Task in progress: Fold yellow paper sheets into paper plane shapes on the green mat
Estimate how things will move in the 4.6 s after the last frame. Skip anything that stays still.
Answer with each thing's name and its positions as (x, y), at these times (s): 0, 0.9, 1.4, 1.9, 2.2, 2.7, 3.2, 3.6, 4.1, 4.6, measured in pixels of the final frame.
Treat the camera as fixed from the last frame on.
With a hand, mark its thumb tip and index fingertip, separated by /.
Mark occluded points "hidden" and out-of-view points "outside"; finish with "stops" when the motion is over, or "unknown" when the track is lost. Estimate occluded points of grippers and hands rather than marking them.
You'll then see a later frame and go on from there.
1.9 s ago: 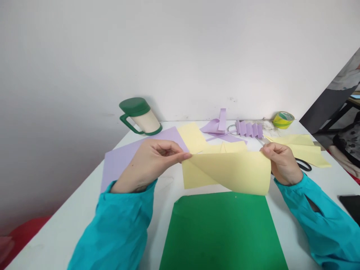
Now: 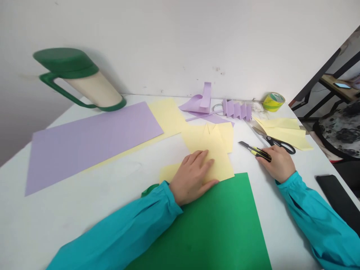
folded yellow paper sheet: (198, 170) (199, 190) (198, 183) stops
black and yellow utility knife: (260, 153) (247, 171) (250, 185) (247, 183) (247, 184) (247, 184) (247, 184) (247, 185) (245, 187) (243, 189)
left hand: (217, 180)/(213, 162) (216, 202)/(223, 179) (216, 196)/(214, 173) (217, 194)/(227, 179) (217, 195)/(226, 178) (218, 195)/(226, 178) (217, 195)/(226, 179) (217, 194)/(226, 179) (216, 190)/(224, 173) (216, 188)/(223, 172)
right hand: (258, 156)/(261, 151) (248, 176)/(247, 169) (252, 193)/(244, 182) (252, 189)/(242, 178) (252, 188)/(243, 178) (251, 188)/(242, 179) (252, 189)/(242, 178) (252, 190)/(242, 180) (250, 192)/(240, 182) (249, 193)/(238, 182)

